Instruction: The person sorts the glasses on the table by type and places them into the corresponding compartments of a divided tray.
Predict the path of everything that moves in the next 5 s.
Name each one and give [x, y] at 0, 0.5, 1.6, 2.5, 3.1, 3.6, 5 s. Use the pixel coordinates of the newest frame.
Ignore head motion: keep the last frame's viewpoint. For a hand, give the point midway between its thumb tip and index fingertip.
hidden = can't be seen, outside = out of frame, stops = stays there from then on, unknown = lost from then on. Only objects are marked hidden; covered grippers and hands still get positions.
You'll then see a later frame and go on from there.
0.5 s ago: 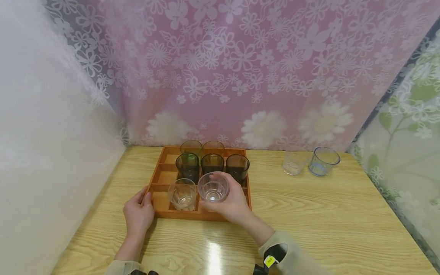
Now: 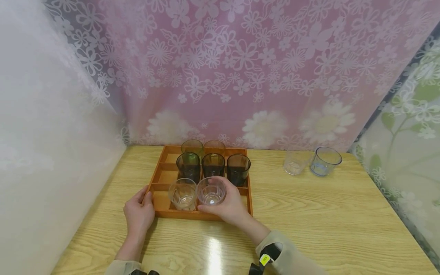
clear pale pink glass: [295, 162] [295, 162] [295, 162] [295, 162] [295, 162] [296, 162] [284, 172]
right hand: [209, 192] [212, 194] [235, 197] [298, 176] [304, 160] [301, 156] [283, 169]

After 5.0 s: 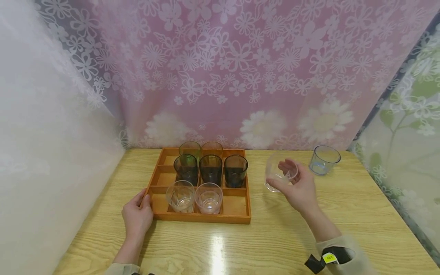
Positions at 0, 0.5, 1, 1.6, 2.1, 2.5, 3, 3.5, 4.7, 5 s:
clear pale pink glass: [280, 173] [259, 190] [242, 193] [239, 195] [236, 198] stops
right hand: [280, 169] [259, 186] [242, 191] [238, 194] [240, 195] [255, 190] [286, 178] [318, 169] [329, 156] [325, 155]

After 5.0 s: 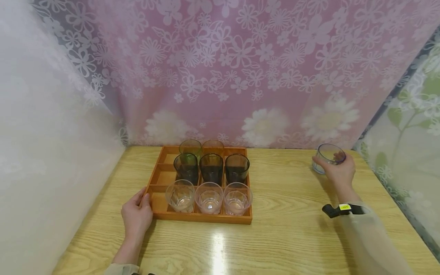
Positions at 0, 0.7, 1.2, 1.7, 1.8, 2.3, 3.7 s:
blue tinted glass: [328, 159] [287, 142] [246, 140] [240, 143] [240, 144] [238, 147] [235, 151]
right hand: [330, 154] [287, 138] [246, 137] [240, 141] [240, 142] [240, 147] unknown

